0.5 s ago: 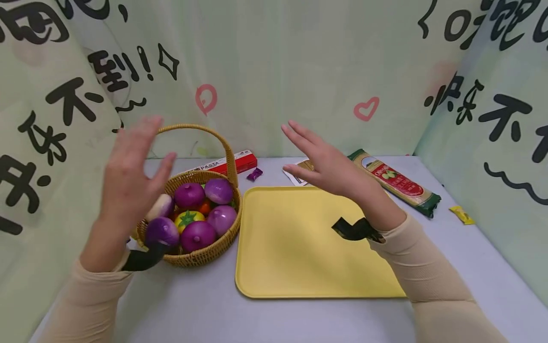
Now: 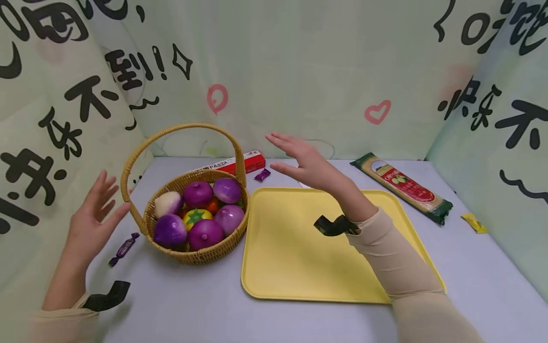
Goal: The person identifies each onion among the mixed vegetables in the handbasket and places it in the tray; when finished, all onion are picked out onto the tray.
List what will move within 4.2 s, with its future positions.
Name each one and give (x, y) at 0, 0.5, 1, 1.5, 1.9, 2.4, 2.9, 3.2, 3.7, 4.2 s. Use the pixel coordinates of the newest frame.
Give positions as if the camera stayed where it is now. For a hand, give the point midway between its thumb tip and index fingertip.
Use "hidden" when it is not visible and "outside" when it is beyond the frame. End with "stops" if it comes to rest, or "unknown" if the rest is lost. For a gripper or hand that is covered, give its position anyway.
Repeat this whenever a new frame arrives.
purple onion: (198, 194) (198, 194) (198, 194) (198, 194) (198, 194) (196, 194) (196, 191) (194, 182) (197, 182) (213, 186)
left hand: (130, 188) (143, 192) stops
right hand: (276, 153) (234, 170) (204, 179) (199, 178) (202, 187) (204, 192) (203, 188) (201, 181) (205, 181) (221, 185)

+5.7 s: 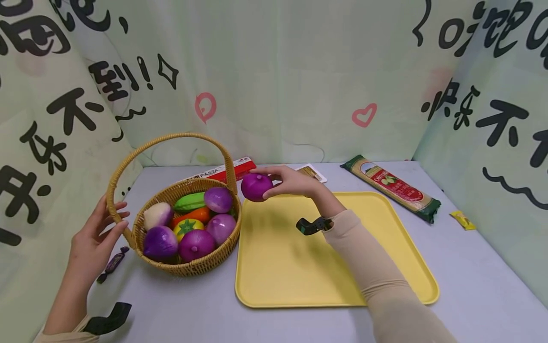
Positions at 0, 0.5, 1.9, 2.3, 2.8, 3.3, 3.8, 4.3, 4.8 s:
purple onion: (256, 187) (259, 189) (262, 206) (261, 208) (260, 208) (261, 209) stops
right hand: (264, 184) (267, 187) (269, 203) (269, 204) (268, 205) (269, 204) (273, 204) (274, 200) (277, 195)

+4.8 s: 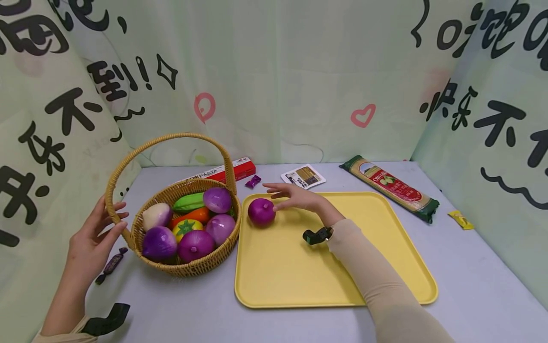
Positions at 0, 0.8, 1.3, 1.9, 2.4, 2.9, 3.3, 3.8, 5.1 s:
right hand: (276, 195) (278, 190) (276, 189) (263, 189) (249, 190) (233, 193) (220, 195) (206, 197) (169, 206)

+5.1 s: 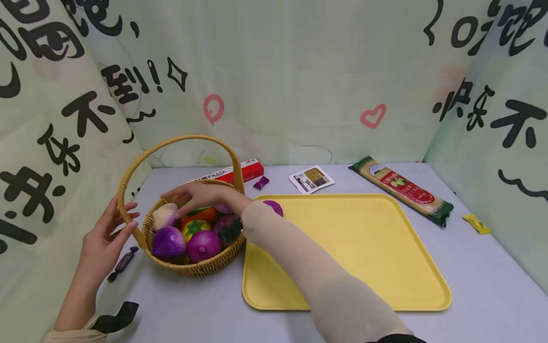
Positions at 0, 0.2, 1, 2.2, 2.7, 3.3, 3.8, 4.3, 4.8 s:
white onion with purple tinge: (165, 215) (165, 215) (167, 215) (173, 200) (182, 201) (216, 194) (256, 184) (278, 183) (286, 183)
right hand: (178, 207) (176, 208) (174, 212) (182, 197) (192, 197) (227, 190) (267, 181) (288, 181) (296, 181)

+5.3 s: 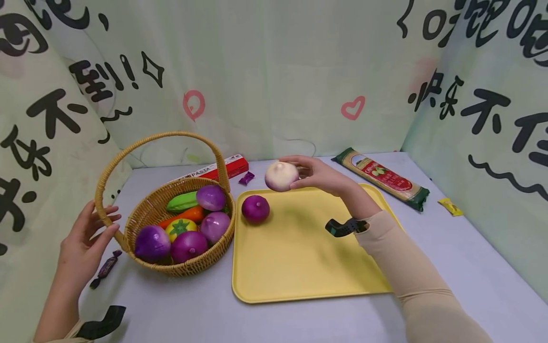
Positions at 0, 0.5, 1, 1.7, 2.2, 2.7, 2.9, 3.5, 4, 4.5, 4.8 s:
white onion with purple tinge: (281, 176) (287, 176) (291, 178) (295, 187) (299, 195) (299, 204) stops
right hand: (292, 173) (297, 174) (302, 175) (305, 184) (308, 193) (308, 200) stops

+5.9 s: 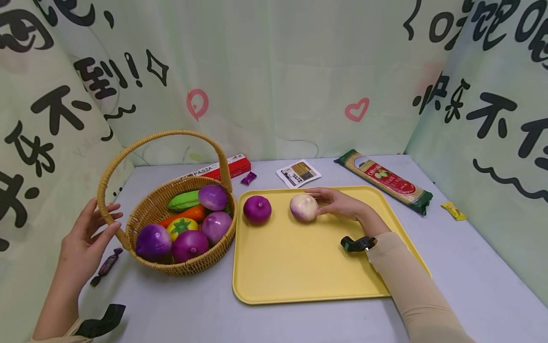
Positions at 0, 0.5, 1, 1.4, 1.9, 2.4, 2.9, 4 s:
right hand: (316, 201) (317, 200) (320, 198) (322, 193) (321, 184) (315, 180) (309, 179) (284, 179)

